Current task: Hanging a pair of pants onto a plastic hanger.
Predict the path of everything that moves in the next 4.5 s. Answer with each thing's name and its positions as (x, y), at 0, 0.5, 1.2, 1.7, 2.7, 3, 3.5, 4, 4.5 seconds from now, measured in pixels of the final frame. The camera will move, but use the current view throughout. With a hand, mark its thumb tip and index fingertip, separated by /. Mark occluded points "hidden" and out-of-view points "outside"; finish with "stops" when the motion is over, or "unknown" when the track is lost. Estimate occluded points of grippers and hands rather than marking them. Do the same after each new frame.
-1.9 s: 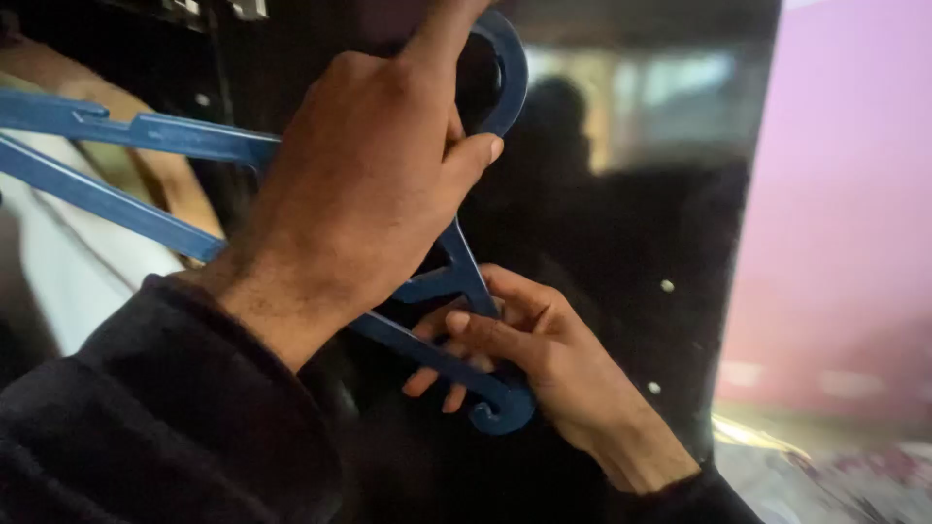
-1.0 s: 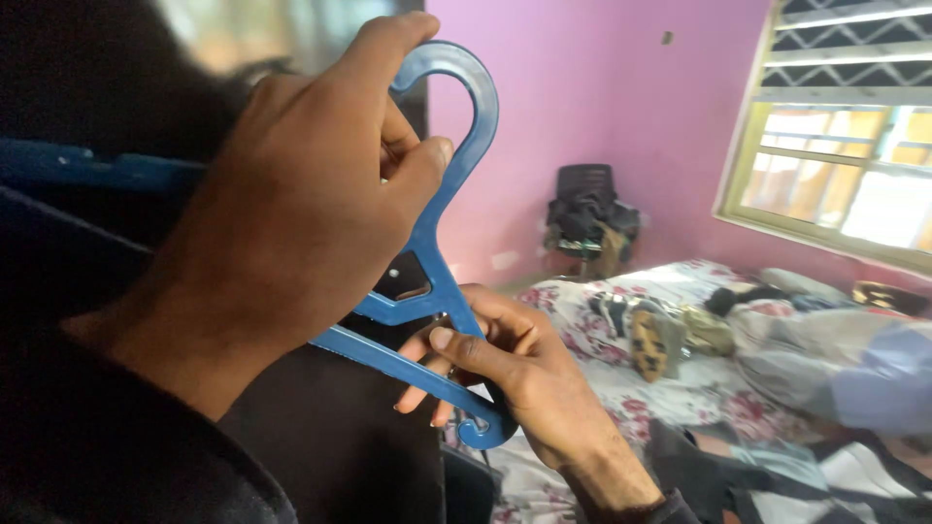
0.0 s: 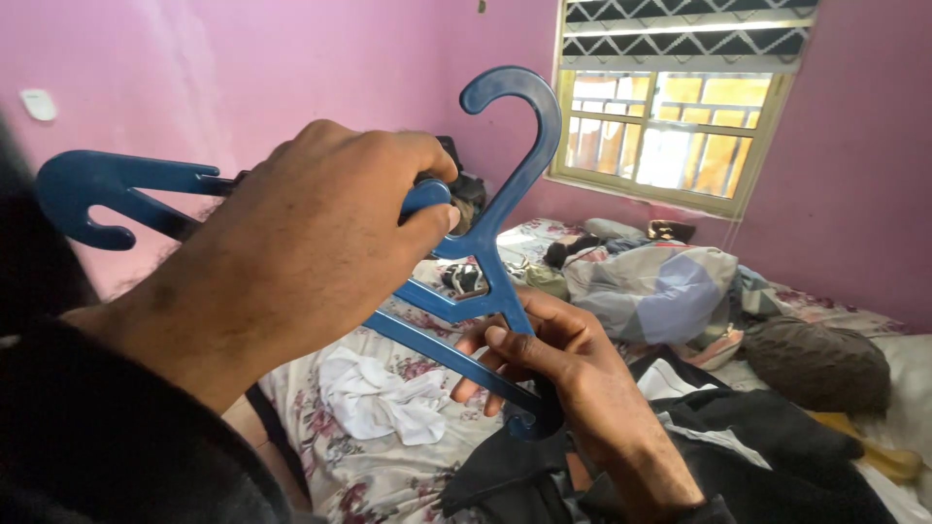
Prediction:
blue plastic hanger: (422, 295) (561, 257) (628, 256) (643, 265) (670, 326) (669, 364) (656, 382) (647, 383) (647, 379)
left hand: (455, 215)/(439, 185) (589, 204)/(570, 189) (665, 214)/(642, 220) (676, 229)/(659, 236) (658, 323)/(658, 319) (649, 360)/(653, 358) (643, 374)/(645, 367) (634, 377)/(636, 366) (630, 373)/(633, 364)
right hand: (495, 330)/(475, 328) (610, 283)/(588, 279) (660, 284)/(651, 283) (672, 293)/(667, 306) (713, 420)/(736, 412) (681, 430)/(696, 414) (667, 444)/(686, 416) (647, 474)/(692, 436) outside/(647, 504)

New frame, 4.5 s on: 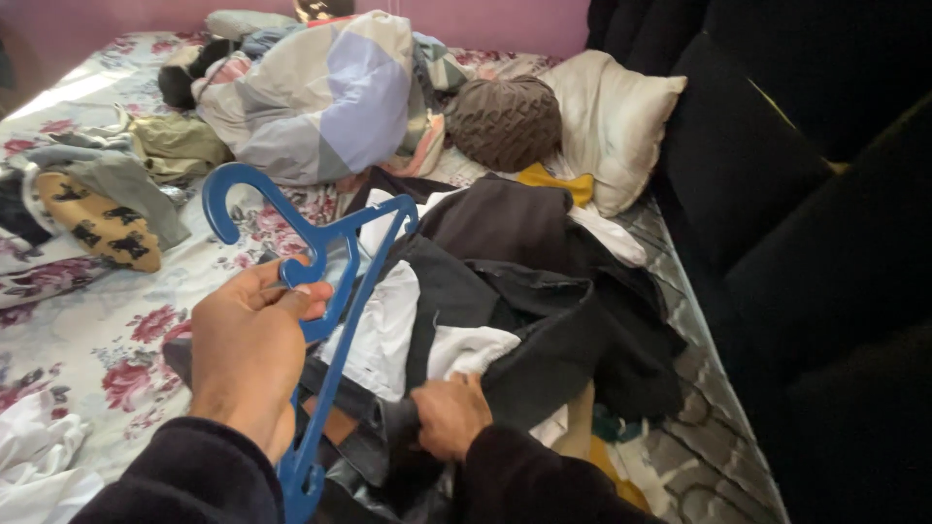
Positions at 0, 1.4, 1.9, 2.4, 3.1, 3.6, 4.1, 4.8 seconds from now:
blue plastic hanger: (341, 291) (435, 373) stops
dark gray jeans: (502, 364) hidden hidden hidden outside hidden hidden hidden
left hand: (306, 293)/(307, 268) (543, 412)/(543, 402) outside/(372, 391) (375, 388)/(314, 379) (390, 431)/(397, 364) unknown
right hand: (420, 444)/(422, 406) outside (800, 445)/(686, 347) (894, 491)/(767, 452) unknown

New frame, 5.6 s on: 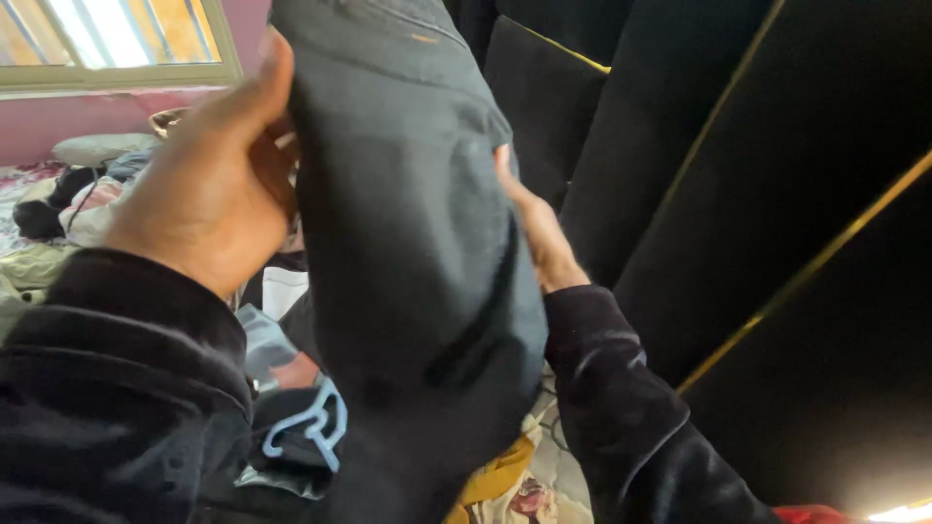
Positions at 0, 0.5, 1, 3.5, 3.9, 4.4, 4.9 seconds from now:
dark gray jeans: (415, 262) (422, 336) (427, 310) (376, 303) (373, 326) (391, 320) (392, 315)
left hand: (262, 51)/(296, 47) (348, 265)/(337, 272) (276, 181)/(289, 182) unknown
right hand: (496, 159)/(487, 176) (499, 164)/(465, 187) (510, 264)/(481, 277) (452, 176)/(433, 178) (420, 203)/(400, 218) (448, 216)/(427, 228) (453, 205)/(429, 218)

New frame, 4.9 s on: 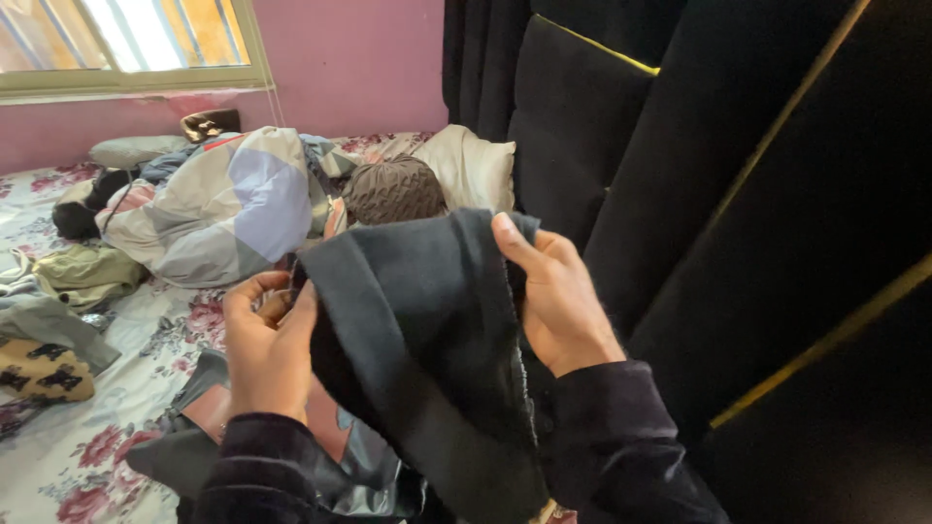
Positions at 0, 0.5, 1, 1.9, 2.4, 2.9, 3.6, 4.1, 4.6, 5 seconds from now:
dark gray jeans: (430, 335) (433, 339) (388, 363) (395, 358) (441, 371) (368, 275) (403, 405) (386, 395) (374, 405) (374, 416)
left hand: (308, 285)/(292, 275) (329, 281)/(324, 273) (235, 265)/(244, 255) (214, 316)/(331, 295) (367, 354)/(394, 320) (330, 312)/(326, 270) (323, 353)/(344, 334) (366, 412)/(355, 367) (350, 437)/(346, 395) (352, 474)/(345, 443)
right hand: (499, 219)/(471, 233) (503, 215)/(472, 223) (529, 236)/(476, 254) (509, 288)/(478, 290) (518, 242)/(485, 241) (450, 169)/(433, 179) (433, 377)/(431, 374) (427, 310)/(414, 305) (411, 365)/(399, 368) (469, 425)/(459, 436)

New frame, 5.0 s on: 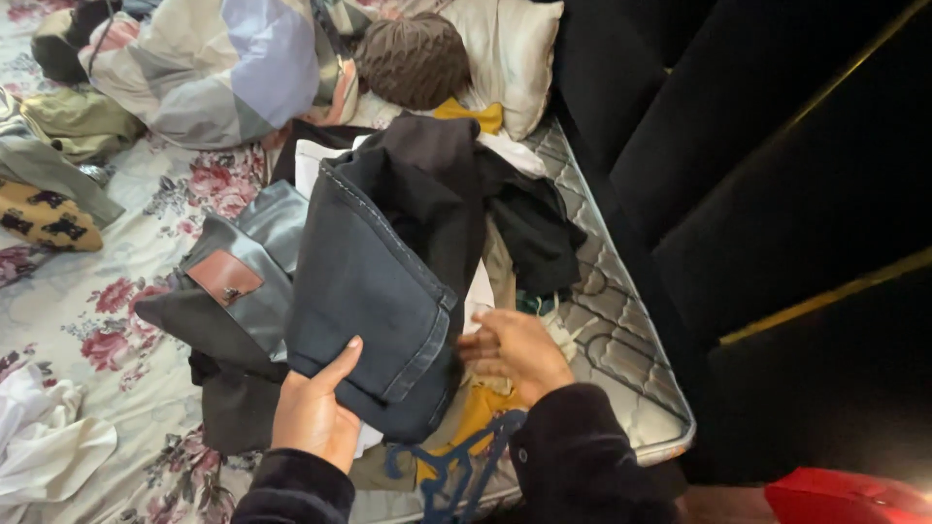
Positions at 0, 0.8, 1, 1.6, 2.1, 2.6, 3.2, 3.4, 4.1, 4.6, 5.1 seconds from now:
blue plastic hanger: (463, 469) (463, 469) (463, 469) (446, 478) (450, 460) (453, 458) (528, 404) (550, 400) (771, 197) (856, 205) (796, 195)
dark gray jeans: (379, 291) (370, 309) (369, 321) (370, 321) (377, 313) (379, 311) (397, 281) (359, 280) (380, 265) (385, 273) (410, 242)
left hand: (353, 346)/(347, 315) (364, 374)/(354, 363) (362, 373)/(355, 361) (371, 365)/(366, 354) (372, 364)/(367, 359) (366, 363)/(361, 352) (346, 287)/(346, 265) (295, 292)/(289, 261) (324, 269)/(335, 244) (333, 285)/(341, 264) (357, 246)/(363, 222)
right hand: (479, 312)/(468, 322) (458, 398)/(454, 403) (454, 417)/(446, 418) (452, 496)/(458, 483) (484, 505)/(485, 480) (493, 479)/(493, 463) (519, 427)/(512, 421) (523, 389)/(513, 393) (567, 253)/(547, 239) (572, 247)/(547, 239) (568, 246)/(553, 220)

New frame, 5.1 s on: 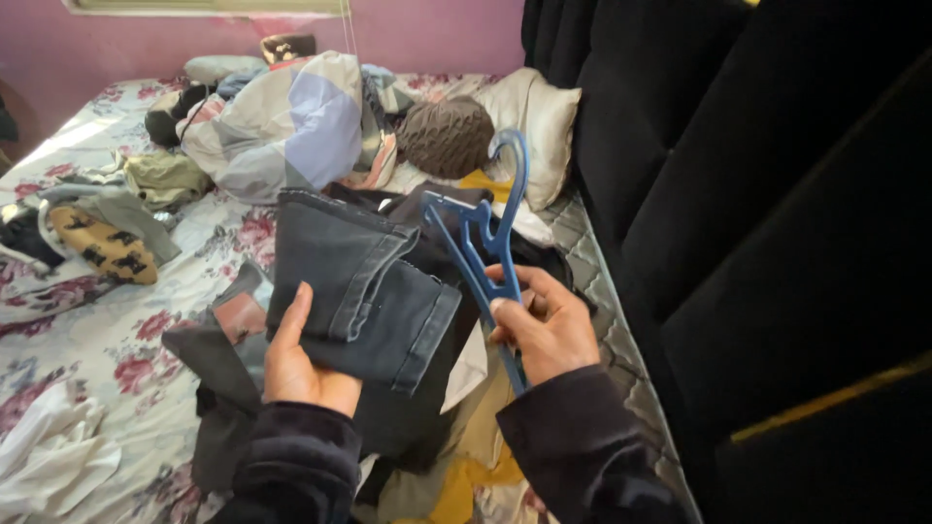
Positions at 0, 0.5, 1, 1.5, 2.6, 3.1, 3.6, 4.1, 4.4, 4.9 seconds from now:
blue plastic hanger: (478, 262) (468, 246) (442, 238) (412, 217) (443, 254) (433, 237) (444, 228) (435, 233) (410, 245) (416, 247)
dark gray jeans: (357, 291) (371, 273) (363, 242) (332, 228) (360, 240) (357, 245) (352, 259) (348, 240) (333, 236) (333, 235)
left hand: (303, 289)/(319, 270) (346, 283)/(356, 253) (355, 264)/(354, 234) (328, 248)/(331, 222) (362, 251)/(373, 248) (348, 249)/(371, 237) (338, 267)/(328, 274) (395, 263)/(388, 238) (365, 278)/(344, 280) (373, 260)/(364, 266)
right hand: (498, 307)/(489, 281) (474, 303)/(469, 269) (427, 288)/(436, 255) (398, 272)/(408, 229) (410, 269)/(428, 240) (427, 260)/(422, 234) (415, 276)/(441, 232) (407, 299)/(428, 239) (386, 301)/(411, 228) (387, 282)/(414, 239)

